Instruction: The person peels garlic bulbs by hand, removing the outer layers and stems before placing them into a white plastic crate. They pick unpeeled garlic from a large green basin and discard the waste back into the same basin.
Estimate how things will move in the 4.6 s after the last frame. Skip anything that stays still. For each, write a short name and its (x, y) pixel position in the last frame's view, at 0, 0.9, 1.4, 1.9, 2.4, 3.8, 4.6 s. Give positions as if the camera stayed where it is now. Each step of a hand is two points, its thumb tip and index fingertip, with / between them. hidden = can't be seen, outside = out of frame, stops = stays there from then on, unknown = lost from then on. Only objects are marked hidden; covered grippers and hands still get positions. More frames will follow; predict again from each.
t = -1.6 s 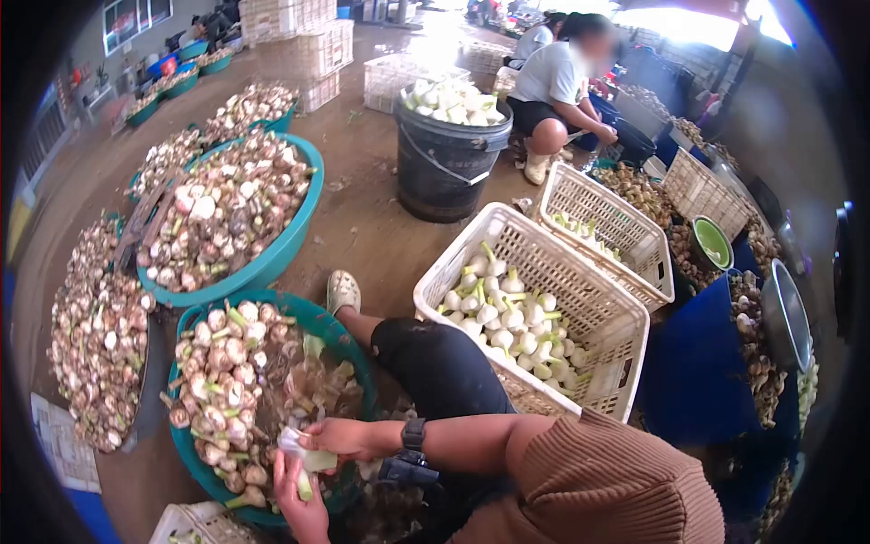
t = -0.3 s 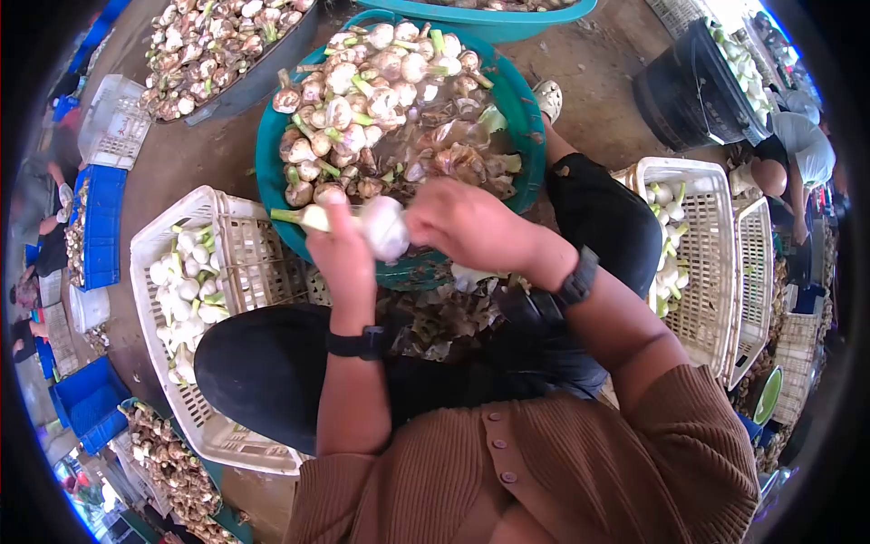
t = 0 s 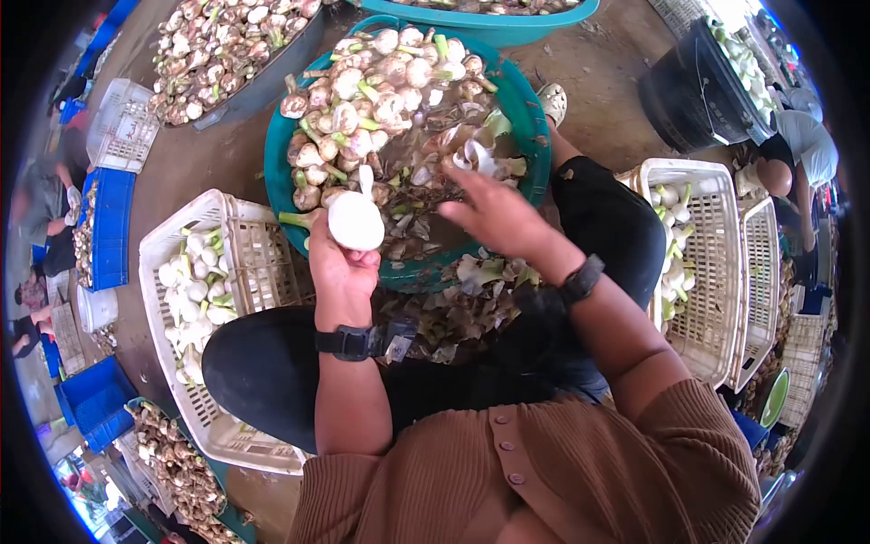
garlic bulb with green stem: (355, 222) (769, 236) hidden hidden hidden hidden hidden
garlic bulb with green stem: hidden hidden (429, 220) (378, 210) (395, 208) (399, 196) (196, 274)
left hand: (327, 208)/(347, 202) (334, 195)/(343, 203) (403, 194)/(418, 193) (386, 223)/(374, 195) (383, 195)/(389, 202) (396, 210)/(388, 196) (179, 300)/(207, 261)
right hand: (452, 210)/(455, 177) (404, 192)/(398, 174) (431, 199)/(429, 173) (484, 182)/(485, 169) (415, 225)/(423, 228) (432, 212)/(425, 184) (401, 189)/(403, 186)

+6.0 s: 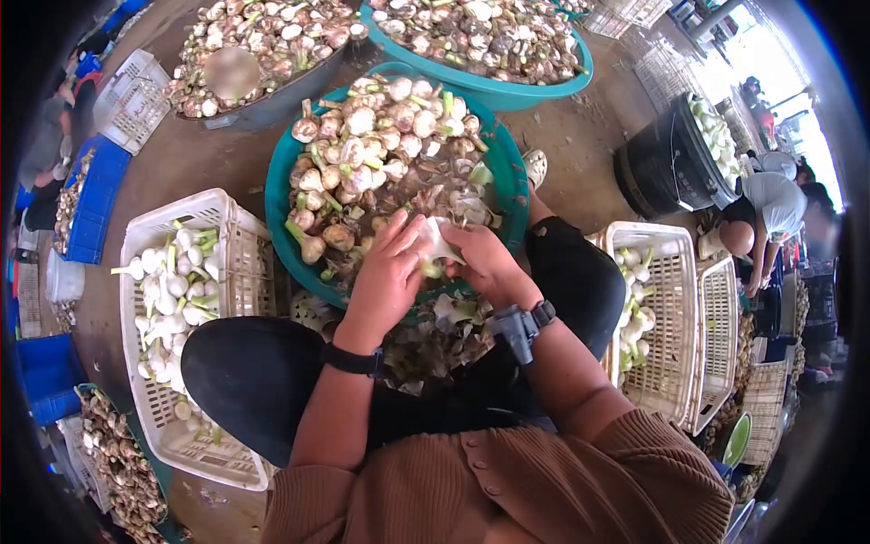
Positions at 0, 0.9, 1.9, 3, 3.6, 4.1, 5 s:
garlic bulb with green stem: (432, 242) (352, 241) (736, 298) hidden hidden hidden hidden
garlic bulb with green stem: hidden hidden hidden (375, 245) (387, 251) (416, 255) (431, 232)
left hand: (417, 264)/(427, 244) (337, 230)/(352, 225) (330, 218)/(352, 225) (368, 225)/(377, 220) (372, 229)/(392, 222) (424, 276)/(416, 232) (348, 217)/(363, 208)
right hand: (444, 229)/(434, 239) (448, 203)/(450, 235) (407, 206)/(404, 201) (397, 267)/(408, 274) (408, 260)/(414, 268) (434, 238)/(429, 247) (463, 195)/(427, 200)

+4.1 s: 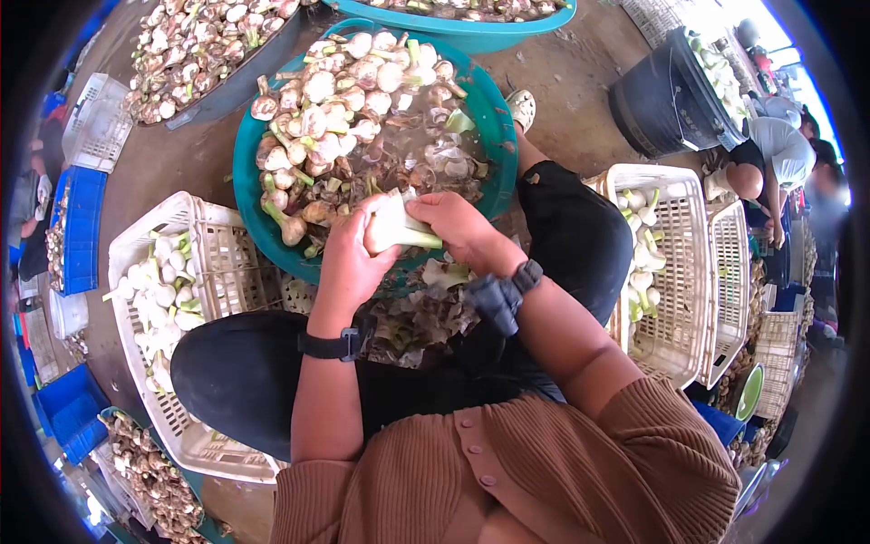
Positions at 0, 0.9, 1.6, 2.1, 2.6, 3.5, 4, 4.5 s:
garlic bulb with green stem: (389, 226) (402, 198) hidden hidden hidden hidden hidden hidden
small garlic bulb with green stem: hidden hidden (369, 225) (372, 226) (394, 220) (352, 206) (361, 211) (357, 203)
left hand: (400, 248)/(384, 200) (300, 200)/(321, 184) (353, 190)/(363, 199) (364, 200)/(355, 191) (394, 233)/(393, 209) (332, 200)/(336, 202) (346, 207)/(356, 209) (339, 205)/(343, 210)
right hand: (408, 203)/(403, 214) (432, 152)/(392, 162) (374, 214)/(379, 216) (377, 210)/(383, 222) (399, 203)/(398, 217) (373, 212)/(366, 198) (365, 186)/(355, 204) (375, 197)/(377, 195)

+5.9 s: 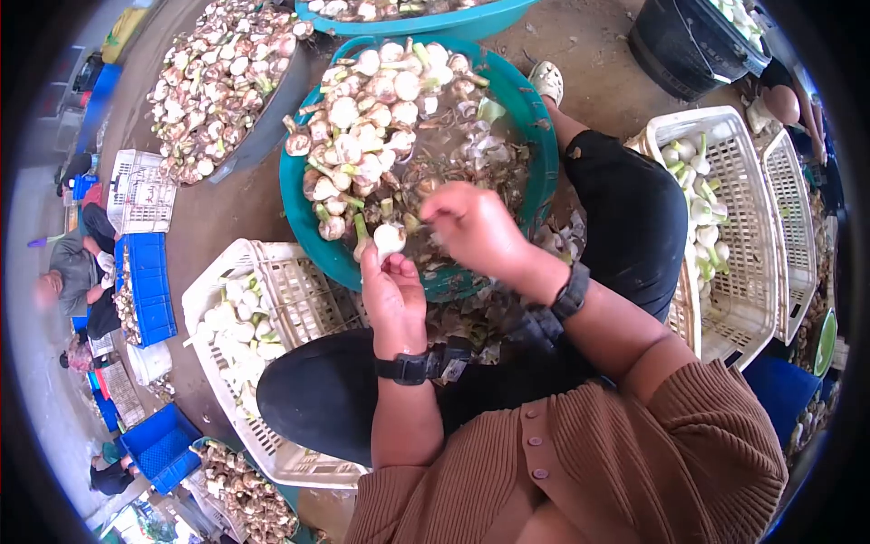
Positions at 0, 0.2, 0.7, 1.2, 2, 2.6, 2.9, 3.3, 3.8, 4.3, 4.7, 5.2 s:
small garlic bulb with green stem: (389, 238) (382, 239) (372, 242) hidden hidden hidden hidden hidden hidden hidden hidden hidden
garlic bulb with green stem: (428, 188) (428, 188) (428, 188) (427, 188) (409, 242) (396, 235) (369, 245) (500, 187) hidden hidden hidden hidden
small garlic bulb with green stem: hidden hidden hidden hidden hidden hidden (404, 226) (404, 226) (392, 223) (400, 256) (431, 234) (370, 241)
left hand: (367, 240)/(376, 236) (362, 239)/(371, 234) (337, 251)/(347, 242) (304, 255)/(319, 250) (384, 226)/(403, 212) (382, 232)/(387, 219) (342, 245)/(367, 236) (305, 262)/(351, 222) (345, 240)/(372, 238) (392, 227)/(403, 224) (442, 242)/(431, 209) (354, 239)/(372, 231)
right hand: (435, 221)/(431, 214) (407, 240)/(404, 232) (423, 220)/(422, 218) (425, 208)/(430, 205) (431, 236)/(433, 258) (444, 241)/(431, 237) (503, 154)/(496, 147) (509, 131)/(439, 163) (415, 220)/(428, 223) (420, 240)/(428, 255) (446, 212)/(445, 222) (532, 163)/(511, 169)

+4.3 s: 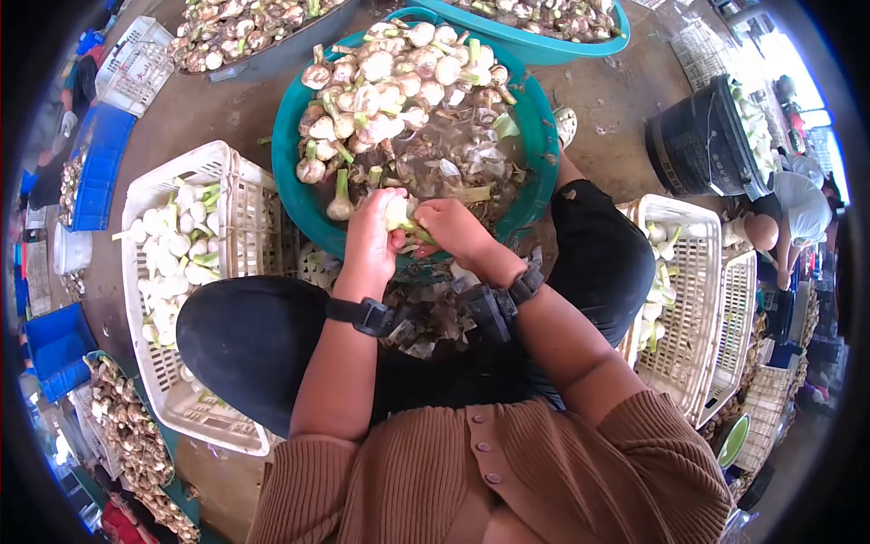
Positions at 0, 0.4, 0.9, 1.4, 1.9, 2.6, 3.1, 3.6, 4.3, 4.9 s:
small garlic bulb with green stem: (400, 215) (439, 206) (378, 187) hidden hidden hidden hidden hidden hidden hidden
garlic bulb with green stem: hidden hidden hidden hidden (404, 189) (407, 194) (447, 190) (372, 183) (355, 199) (679, 299)
left hand: (391, 188)/(401, 190) (435, 221)/(437, 186) (350, 183)/(369, 183) (227, 200)/(245, 188) (416, 175)/(398, 177) (381, 173)/(410, 182) (448, 225)/(447, 192) (347, 183)/(365, 177) (335, 184)/(356, 186) (330, 166)/(346, 170)
right hand: (411, 212)/(411, 229) (443, 196)/(438, 205) (561, 182)/(539, 179) (406, 212)/(401, 205) (423, 191)/(409, 161) (428, 206)/(425, 217) (469, 194)/(462, 197) (545, 189)/(540, 176) (446, 209)/(460, 172) (409, 208)/(422, 194)

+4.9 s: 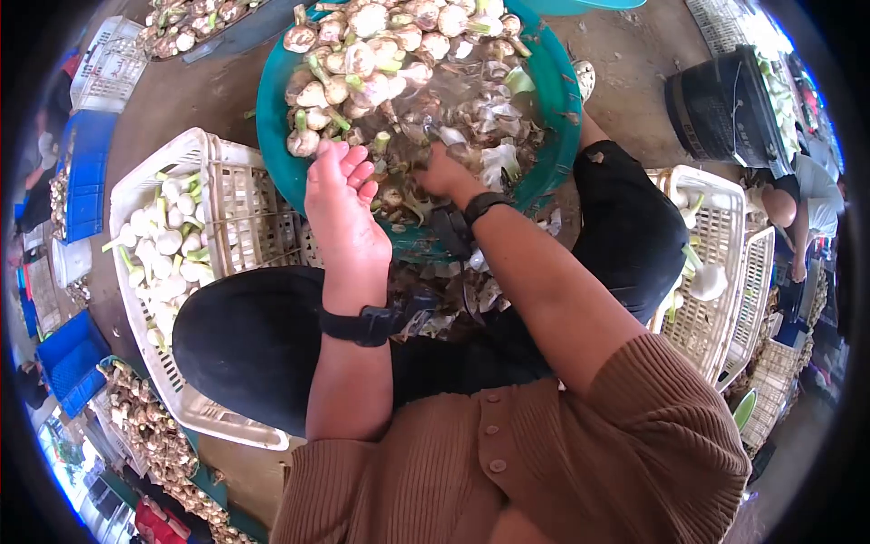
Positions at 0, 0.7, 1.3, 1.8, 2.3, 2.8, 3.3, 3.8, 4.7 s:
garlic bulb with green stem: hidden (421, 175) (409, 191) (442, 200) (451, 199) (402, 171) (408, 179) (413, 205) (448, 193)
left hand: (318, 146)/(340, 147) (416, 145)/(406, 145) (401, 156)/(413, 172) (452, 211)/(444, 177) (441, 208)/(458, 176) (376, 163)/(376, 165) (369, 157)/(401, 166) (380, 165)/(412, 182) (440, 207)/(452, 192)
right hand: (417, 174)/(431, 156) (460, 188)/(455, 175) (422, 202)/(433, 209) (454, 174)/(451, 172) (468, 178)/(458, 187) (472, 197)/(468, 164) (484, 194)/(493, 140) (449, 226)/(445, 211) (465, 176)/(451, 182)

